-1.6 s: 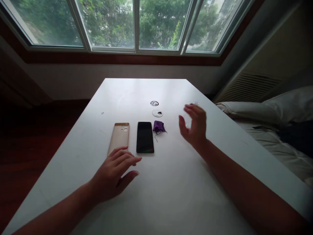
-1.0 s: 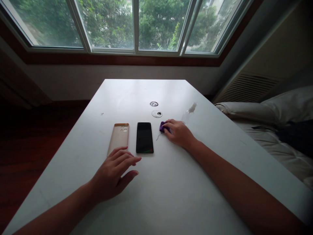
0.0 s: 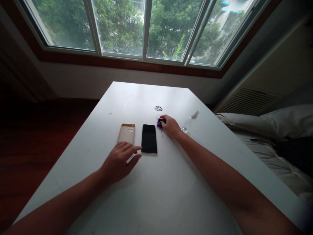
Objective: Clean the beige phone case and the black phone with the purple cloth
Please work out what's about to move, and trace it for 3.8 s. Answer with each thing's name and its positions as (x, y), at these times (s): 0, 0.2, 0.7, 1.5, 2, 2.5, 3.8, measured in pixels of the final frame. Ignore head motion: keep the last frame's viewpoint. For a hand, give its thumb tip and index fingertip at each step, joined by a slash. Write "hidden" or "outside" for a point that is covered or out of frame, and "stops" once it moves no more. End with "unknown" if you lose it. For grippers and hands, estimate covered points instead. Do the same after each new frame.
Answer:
beige phone case: (126, 136) (126, 136) (126, 136) (132, 136) (139, 151) (134, 152) (139, 165)
purple cloth: (160, 123) (163, 119) (173, 132) (159, 145) (158, 143) (155, 138) (149, 139)
left hand: (138, 156)/(142, 149) (125, 143)/(124, 139) (116, 142)/(111, 145) (132, 140)/(133, 140) (143, 154)/(143, 145) (139, 149)/(147, 152) (143, 148)/(150, 147)
right hand: (161, 122)/(160, 117) (164, 118)/(166, 112) (174, 129)/(176, 125) (158, 142)/(157, 136) (154, 148)/(158, 136) (153, 143)/(155, 133) (149, 145)/(148, 138)

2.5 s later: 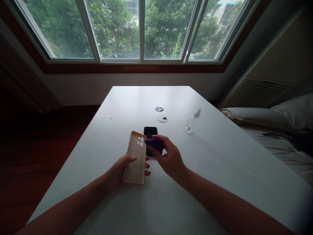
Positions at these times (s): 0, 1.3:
beige phone case: (136, 157) (142, 170)
right hand: (151, 148)/(154, 138) (147, 151)/(145, 144)

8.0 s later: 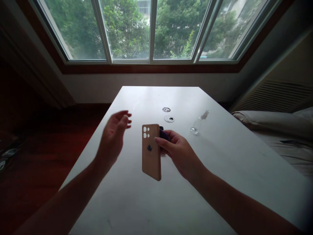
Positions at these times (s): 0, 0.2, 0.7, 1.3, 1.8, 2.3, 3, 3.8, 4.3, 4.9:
beige phone case: (151, 151) (149, 142) (142, 145) (146, 150) (145, 151) (147, 151) (147, 153) (147, 154) (144, 154) (144, 153)
purple cloth: (164, 136) (162, 129) (164, 130) (163, 133) (154, 141) (161, 132) (157, 145) (156, 140) (153, 148) (159, 137)
left hand: (131, 122)/(134, 118) (144, 133)/(153, 135) (142, 139)/(148, 137) (143, 138)/(156, 141) (143, 139)/(153, 140) (147, 140)/(155, 143) (148, 142)/(152, 145) (148, 143)/(153, 146) (145, 143)/(150, 147) (143, 141)/(151, 144)
right hand: (155, 137)/(156, 134) (155, 130)/(155, 128) (164, 128)/(163, 127) (162, 135)/(161, 131) (157, 145)/(152, 141) (164, 135)/(159, 130) (162, 144)/(155, 142) (159, 143)/(153, 141) (157, 150)/(150, 151) (161, 141)/(154, 137)

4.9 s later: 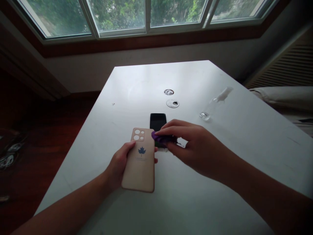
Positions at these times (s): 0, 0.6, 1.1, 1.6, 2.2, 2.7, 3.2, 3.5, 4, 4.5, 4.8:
beige phone case: (140, 159) (138, 159) (136, 154) (141, 162) (143, 163) (144, 164) (141, 162) (139, 159) (138, 157) (146, 169) (141, 162)
purple cloth: (161, 138) (147, 152) (147, 181) (155, 133) (149, 140) (150, 139) (146, 149) (146, 158) (145, 169) (150, 147) (146, 160)
left hand: (138, 141)/(150, 143) (135, 142)/(147, 146) (133, 139)/(148, 142) (136, 143)/(148, 149) (143, 150)/(150, 150) (144, 152)/(150, 153) (141, 148)/(147, 148) (139, 146)/(145, 149) (139, 145)/(146, 148) (148, 154)/(151, 157) (141, 149)/(146, 150)
right hand: (165, 144)/(154, 138) (154, 155)/(143, 154) (156, 184)/(141, 189) (160, 138)/(152, 134) (150, 141)/(148, 143) (149, 141)/(149, 134) (149, 152)/(144, 150) (149, 161)/(142, 162) (149, 169)/(142, 170) (152, 149)/(147, 148) (149, 162)/(143, 162)

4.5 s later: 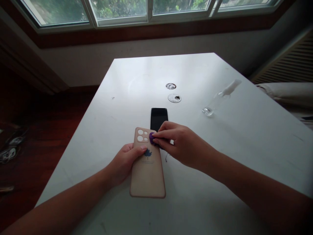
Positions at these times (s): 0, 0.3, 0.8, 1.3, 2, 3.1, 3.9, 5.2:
beige phone case: (148, 162) (142, 154) (140, 149) (143, 154) (147, 161) (140, 152) (152, 167) (152, 162)
purple cloth: (153, 138) (148, 151) (150, 166) (149, 152) (154, 133) (149, 169) (158, 138) (157, 141)
left hand: (150, 146)/(153, 149) (143, 140)/(148, 142) (139, 136)/(146, 139) (142, 140)/(148, 141) (150, 146)/(152, 151) (142, 139)/(147, 141) (155, 151)/(156, 158) (154, 147)/(157, 152)
right hand: (155, 141)/(149, 139) (151, 154)/(144, 153) (155, 168)/(152, 175) (154, 154)/(147, 155) (157, 133)/(152, 132) (155, 170)/(148, 174) (161, 139)/(155, 138) (160, 142)/(155, 142)

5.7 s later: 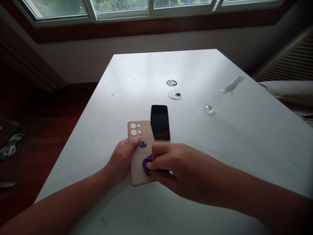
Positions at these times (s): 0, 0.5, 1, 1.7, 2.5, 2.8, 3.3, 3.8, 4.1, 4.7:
beige phone case: (142, 152) (146, 157) (150, 164) (141, 153) (151, 171) (154, 173) (151, 166) (150, 158) (149, 149) (143, 140)
purple cloth: (148, 165) (152, 161) (156, 141) (152, 175) (147, 153) (145, 153) (141, 160) (156, 175) (163, 152) (160, 141)
left hand: (142, 136)/(146, 143) (144, 141)/(150, 145) (150, 147)/(154, 152) (141, 139)/(147, 141) (138, 138)/(157, 157) (134, 137)/(147, 179) (132, 134)/(153, 163) (138, 138)/(147, 161) (134, 135)/(144, 143) (125, 130)/(140, 132)
right hand: (153, 172)/(150, 178) (155, 163)/(149, 164) (158, 143)/(152, 142) (158, 178)/(149, 181) (154, 153)/(144, 154) (152, 155)/(142, 158) (147, 168)/(140, 172) (165, 179)/(157, 185) (165, 155)/(158, 155) (169, 159)/(152, 140)

